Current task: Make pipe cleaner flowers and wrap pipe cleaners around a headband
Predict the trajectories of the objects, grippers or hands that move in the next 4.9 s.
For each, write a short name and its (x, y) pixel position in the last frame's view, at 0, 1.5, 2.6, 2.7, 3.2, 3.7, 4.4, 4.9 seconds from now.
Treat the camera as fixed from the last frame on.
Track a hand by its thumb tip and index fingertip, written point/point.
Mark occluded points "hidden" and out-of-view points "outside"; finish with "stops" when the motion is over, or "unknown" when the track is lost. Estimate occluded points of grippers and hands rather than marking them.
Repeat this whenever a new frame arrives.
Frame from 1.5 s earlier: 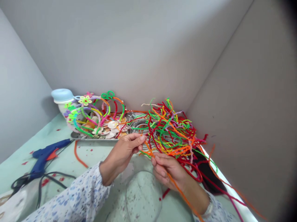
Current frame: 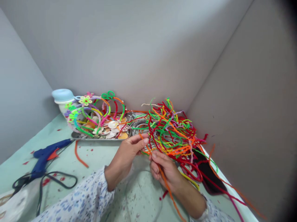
long orange pipe cleaner: (161, 172) (166, 177) (159, 176) (159, 176) (162, 175) (156, 171) (152, 167) (153, 164)
left hand: (150, 140)/(149, 137) (148, 141)/(147, 131) (149, 139)/(145, 147) (149, 140)/(145, 147) (147, 139)/(144, 146) (145, 137)/(141, 145) (140, 133)/(137, 139) (140, 132)/(136, 134)
right hand: (152, 153)/(151, 159) (157, 159)/(155, 167) (151, 157)/(149, 163) (151, 157)/(149, 164) (153, 156)/(152, 162) (153, 154)/(147, 159) (148, 156)/(147, 163) (154, 161)/(152, 168)

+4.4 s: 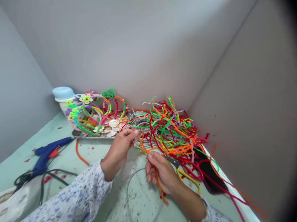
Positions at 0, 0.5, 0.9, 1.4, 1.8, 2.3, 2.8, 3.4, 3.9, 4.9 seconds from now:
long orange pipe cleaner: (153, 165) (154, 162) (153, 163) (156, 163) (156, 164) (156, 164) (158, 148) (155, 154) (156, 152) (157, 152)
left hand: (141, 131)/(137, 137) (141, 130)/(137, 132) (143, 131)/(142, 131) (142, 131)/(143, 132) (142, 131)/(145, 133) (142, 130)/(144, 133) (145, 137)/(148, 142) (154, 159)/(155, 167) (152, 158)/(151, 166) (151, 159)/(150, 166)
right hand: (149, 154)/(147, 161) (154, 159)/(153, 166) (152, 158)/(150, 166) (158, 160)/(158, 169) (157, 164)/(160, 174) (158, 163)/(158, 173) (159, 150)/(156, 153) (158, 150)/(155, 151) (156, 154)/(152, 152) (156, 151)/(156, 158)

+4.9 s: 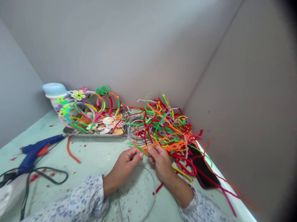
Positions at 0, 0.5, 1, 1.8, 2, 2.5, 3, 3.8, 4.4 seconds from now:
right hand: (149, 146)/(149, 154) (154, 142)/(151, 146) (155, 141)/(152, 142) (163, 138)/(161, 143) (162, 137)/(160, 141) (159, 140)/(156, 141) (153, 144)/(149, 148) (154, 142)/(154, 151) (151, 147)/(148, 148)

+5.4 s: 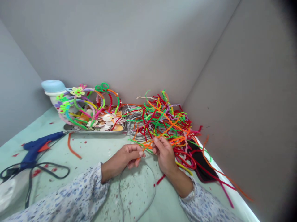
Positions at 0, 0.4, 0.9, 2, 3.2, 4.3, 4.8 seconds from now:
left hand: (145, 153)/(142, 157) (146, 154)/(143, 157) (146, 152)/(143, 155) (143, 152)/(142, 156) (141, 146)/(143, 156) (140, 148)/(144, 156) (142, 150)/(143, 155)
right hand: (155, 139)/(155, 144) (155, 138)/(154, 143) (153, 141)/(150, 145) (156, 138)/(157, 144) (160, 135)/(157, 138) stops

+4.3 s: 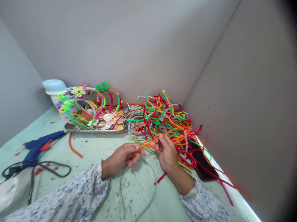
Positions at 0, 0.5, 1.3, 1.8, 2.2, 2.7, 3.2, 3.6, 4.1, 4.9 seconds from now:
long orange pipe cleaner: (159, 138) (160, 138) (160, 138) (151, 142) (152, 143) (153, 143) (158, 138) (154, 135) (156, 140) (162, 138)
left hand: (140, 147)/(145, 155) (143, 148)/(144, 153) (139, 147)/(142, 144) (146, 150)/(145, 158) (144, 151)/(136, 160) (143, 152)/(131, 158) (142, 152)/(131, 158) (142, 147)/(134, 156) (141, 146)/(140, 157) (144, 150)/(144, 158)
right hand: (161, 134)/(158, 137) (162, 134)/(159, 137) (163, 133)/(161, 137) (151, 140)/(149, 145) (161, 134)/(158, 138) (164, 132)/(161, 136) (174, 124)/(171, 129) (168, 125)/(164, 128) (155, 135)/(152, 138) (149, 141)/(150, 148)

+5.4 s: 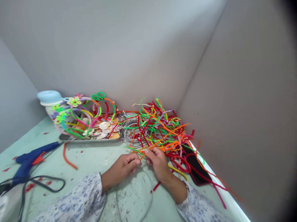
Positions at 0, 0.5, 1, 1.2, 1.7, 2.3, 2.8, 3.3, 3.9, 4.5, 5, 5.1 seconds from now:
long orange pipe cleaner: (159, 142) (160, 142) (164, 143) (166, 145) (173, 155) (171, 196) (174, 172) (174, 168) (173, 177) (178, 178) (178, 176) (181, 175)
thin silver metal headband: (135, 169) (135, 169) (135, 169) (135, 169) (135, 169) (134, 169) (155, 151) (156, 147) (143, 132) stops
left hand: (141, 161)/(137, 170) (141, 159)/(138, 167) (139, 156)/(138, 167) (134, 152)/(136, 163) (128, 147)/(131, 159) (127, 147)/(131, 157) (131, 150)/(135, 161) (133, 151)/(134, 156) (136, 153)/(138, 154) stops
right hand: (146, 149)/(147, 156) (144, 153)/(143, 153) (144, 154)/(143, 155) (145, 153)/(143, 152) (138, 162)/(134, 161) (135, 167)/(131, 168) (153, 143)/(152, 141) (156, 141)/(156, 138) (141, 157)/(141, 156) (140, 159)/(139, 159) (139, 159)/(139, 155) (140, 159)/(139, 153)

